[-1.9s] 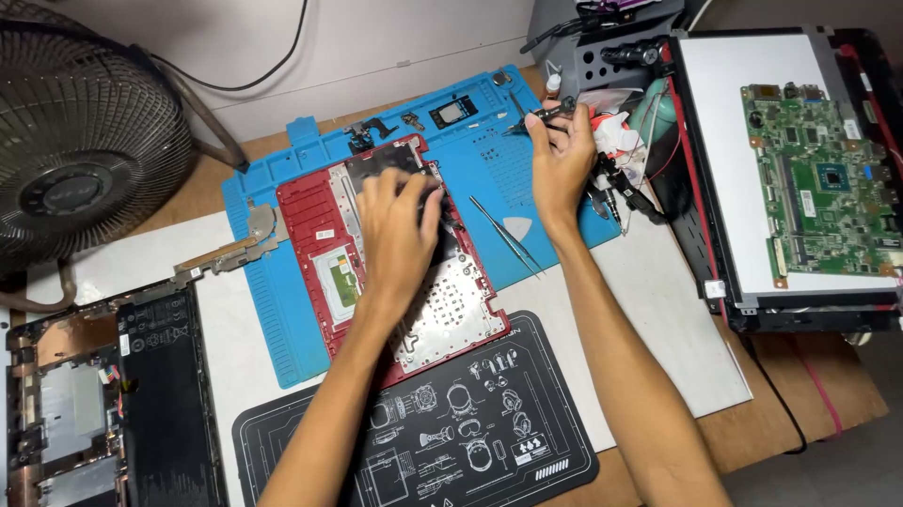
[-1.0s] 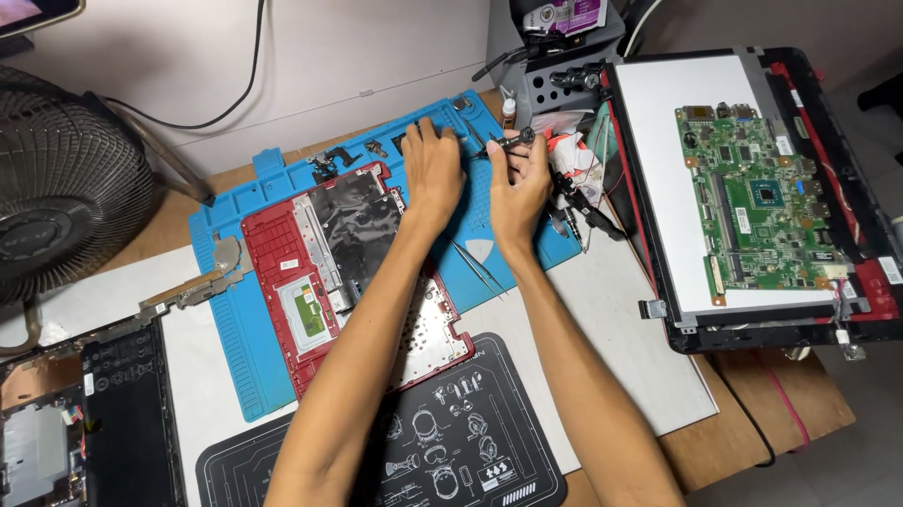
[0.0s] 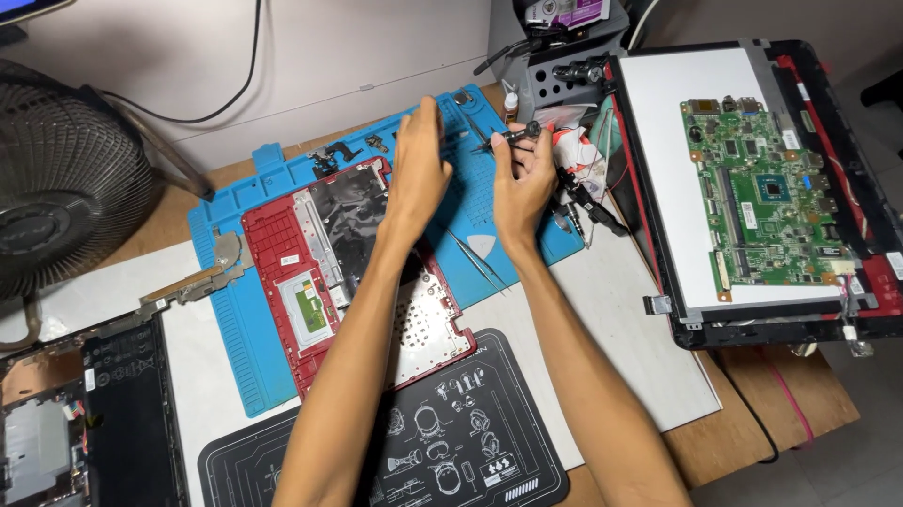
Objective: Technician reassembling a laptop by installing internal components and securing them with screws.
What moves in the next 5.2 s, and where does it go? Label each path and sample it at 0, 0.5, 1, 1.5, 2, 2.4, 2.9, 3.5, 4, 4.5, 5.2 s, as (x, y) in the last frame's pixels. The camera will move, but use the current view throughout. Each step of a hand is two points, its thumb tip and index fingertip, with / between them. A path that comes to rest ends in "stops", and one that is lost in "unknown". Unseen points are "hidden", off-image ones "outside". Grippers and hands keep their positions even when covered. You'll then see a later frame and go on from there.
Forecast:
black and silver precision screwdriver: (511, 137) (497, 140) (399, 177) (387, 193) (390, 196) (358, 210) (291, 302) (303, 313) (287, 328) (297, 317) (294, 321)
left hand: (438, 166)/(440, 137) (345, 218)/(333, 210) (345, 221)/(331, 207) (339, 221)/(330, 210) (339, 229)/(328, 214) (270, 205)/(285, 197) (241, 202)/(268, 203) (247, 203)/(273, 205) (253, 202)/(277, 204) stops
right hand: (496, 136)/(510, 128) (482, 139)/(497, 128) (394, 179)/(405, 160) (383, 197)/(393, 174) (381, 198)/(394, 181) (350, 217)/(361, 190) (294, 317)/(288, 279) (301, 326)/(302, 300) (289, 322)/(286, 320) (290, 327)/(302, 317) (294, 319)/(297, 311)

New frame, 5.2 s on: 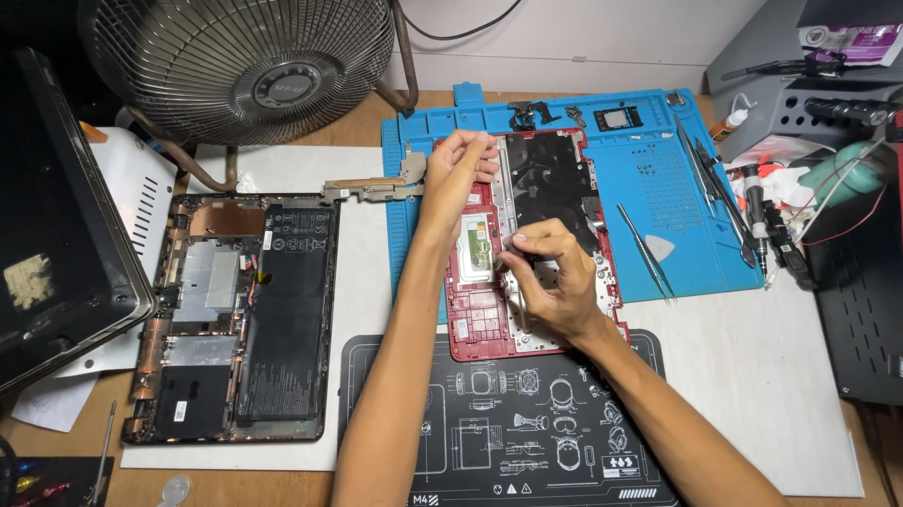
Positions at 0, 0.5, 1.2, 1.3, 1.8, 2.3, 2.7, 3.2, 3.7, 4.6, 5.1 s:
black and silver precision screwdriver: (506, 253) (504, 259) (498, 249) (498, 249) (491, 254) (613, 163) (662, 208) (664, 214) hidden hidden (661, 222)
left hand: (484, 134)/(494, 140) (484, 135)/(493, 142) (484, 135)/(493, 142) (484, 135)/(493, 142) (484, 135)/(494, 141) (474, 129)/(480, 132) (428, 174)/(428, 158) (459, 167)/(449, 162) (456, 155)/(448, 158) (460, 142)/(436, 135) (452, 138)/(452, 133)
right hand: (504, 252)/(516, 245) (505, 248)/(511, 244) (490, 260)/(503, 238) (489, 263)/(502, 233) (483, 266)/(477, 235) (606, 183)/(622, 140) (664, 225)/(674, 217) (660, 229)/(683, 221) (647, 193)/(643, 201) (599, 209)/(601, 199) (653, 197)/(654, 187)

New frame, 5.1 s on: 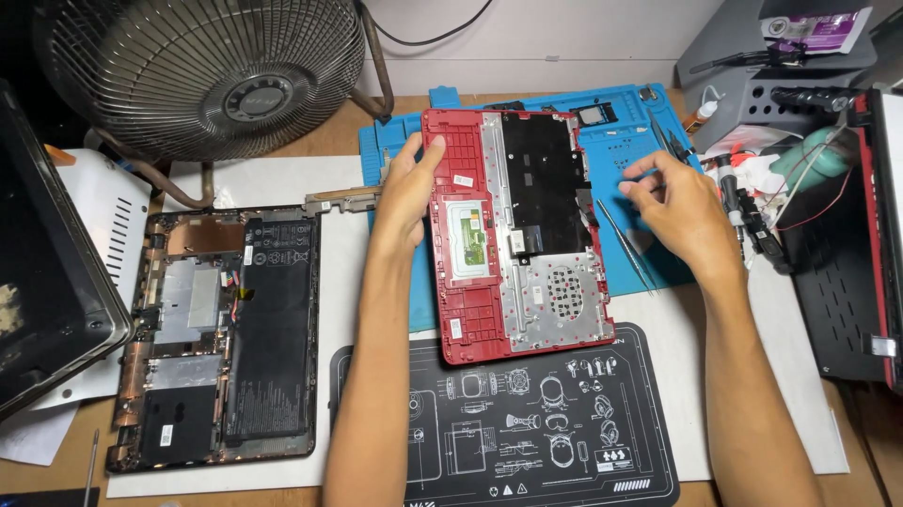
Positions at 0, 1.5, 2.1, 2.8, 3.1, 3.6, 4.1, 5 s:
red laptop palmrest with keyboard backplate: (514, 234) (529, 207) (534, 183) (561, 137) (564, 151) (522, 235) (496, 259) (499, 264)
left hand: (427, 142)/(428, 137) (413, 128)/(420, 128) (401, 137)/(385, 140) (423, 130)/(416, 114) (395, 105)/(406, 107) (416, 152)/(412, 150) (389, 190)/(381, 193) (524, 202)/(517, 186)
right hand: (629, 190)/(630, 179) (616, 229)/(624, 226) (675, 135)/(653, 167) (732, 159)/(712, 139) (740, 137)/(723, 137) (643, 158)/(648, 168) (597, 180)/(599, 178) (623, 198)/(617, 173)

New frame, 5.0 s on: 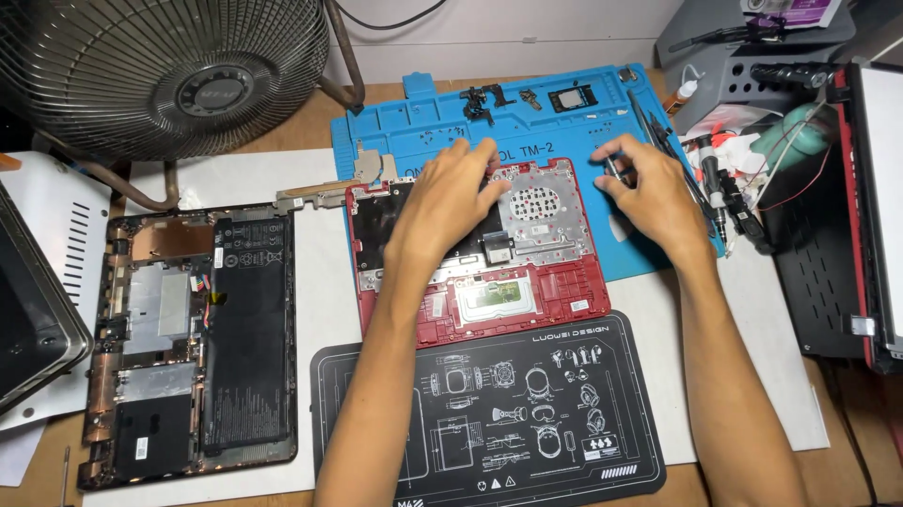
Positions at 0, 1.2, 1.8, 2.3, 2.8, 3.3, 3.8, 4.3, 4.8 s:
pair of black laptop speakers joined by a red wire: (745, 220) (745, 220) (738, 192) (737, 186) (725, 134) (670, 152) (654, 116) (580, 137) (655, 148)
left hand: (501, 191)/(493, 175) (517, 188)/(524, 179) (624, 226)/(625, 226) (716, 218)/(717, 221) (682, 164)/(692, 146) (633, 163)/(631, 124) (548, 123)/(557, 91) (560, 113)/(579, 112) (602, 122)/(599, 133)
right hand: (603, 184)/(596, 158) (622, 157)/(621, 153) (725, 199)/(734, 170) (737, 202)/(729, 176) (706, 158)/(707, 121) (683, 132)/(672, 112) (714, 102)/(724, 69) (653, 137)/(618, 132) (700, 101)/(663, 81)

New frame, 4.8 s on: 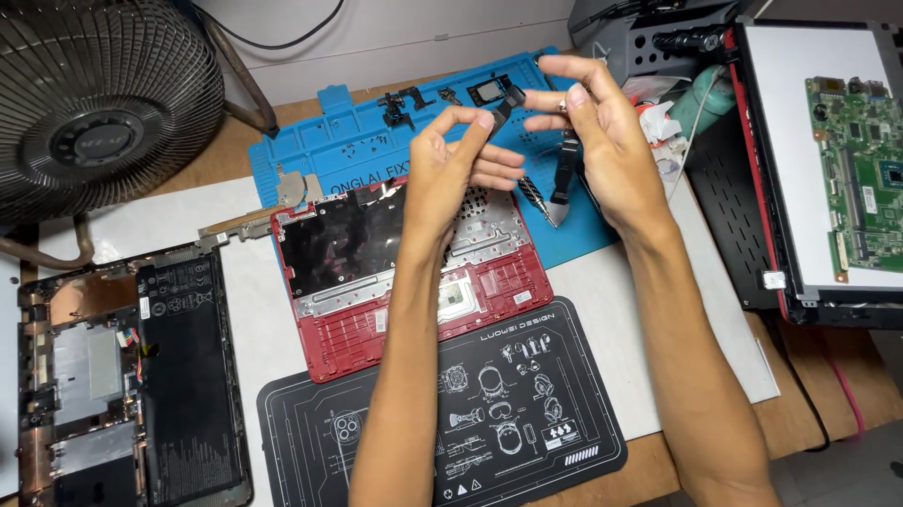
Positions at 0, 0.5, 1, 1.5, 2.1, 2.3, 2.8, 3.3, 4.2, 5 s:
pair of black laptop speakers joined by a red wire: (533, 138) (528, 132) (501, 122) (504, 121) (483, 98) (474, 106) (450, 113) (363, 165) (348, 169) (353, 180)
left hand: (491, 115)/(497, 125) (507, 109)/(509, 113) (494, 118)/(501, 113) (499, 116)/(507, 107) (477, 99)/(471, 91) (456, 126)/(457, 98) (404, 140)/(420, 116) (271, 172)/(294, 145) (240, 157)/(234, 123) (250, 164)/(243, 127)
right hand: (572, 84)/(541, 66) (550, 96)/(532, 58) (514, 115)/(506, 95) (518, 112)/(515, 99) (553, 96)/(563, 105) (541, 107)/(541, 80) (518, 142)/(509, 87) (482, 210)/(463, 167) (493, 188)/(496, 204) (487, 197)/(491, 201)

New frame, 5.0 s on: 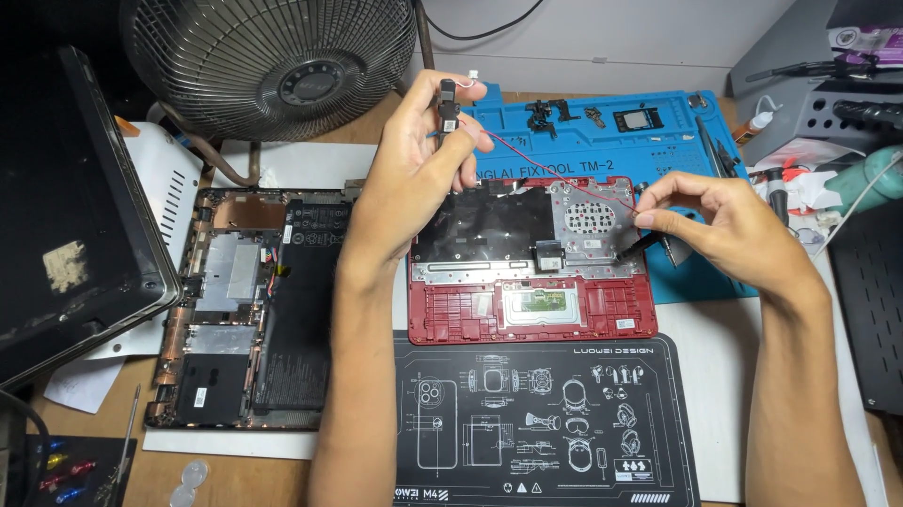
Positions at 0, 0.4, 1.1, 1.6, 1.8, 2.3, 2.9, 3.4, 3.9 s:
silver metal tweezers: (734, 245) (734, 245) (734, 245) (734, 245) (734, 245) (734, 245) (734, 245) (723, 234) (716, 237)
pair of black laptop speakers joined by a red wire: (543, 169) (543, 165) (552, 157) (562, 168) (562, 174) (522, 233) (531, 268) (534, 282) (527, 285)
left hand: (472, 133)/(479, 101) (475, 134)/(481, 101) (477, 123)/(492, 112) (481, 128)/(504, 121) (483, 149)/(469, 128) (437, 244)/(429, 222) (433, 266)/(421, 234) (488, 295)/(503, 268) (440, 313)/(446, 335)
right hand: (637, 218)/(639, 223) (639, 213)/(640, 221) (653, 199)/(656, 199) (661, 188)/(666, 200) (656, 194)/(658, 212) (618, 221)/(621, 238) (694, 192)/(690, 200) (717, 240)/(734, 227) (717, 247)/(723, 229)

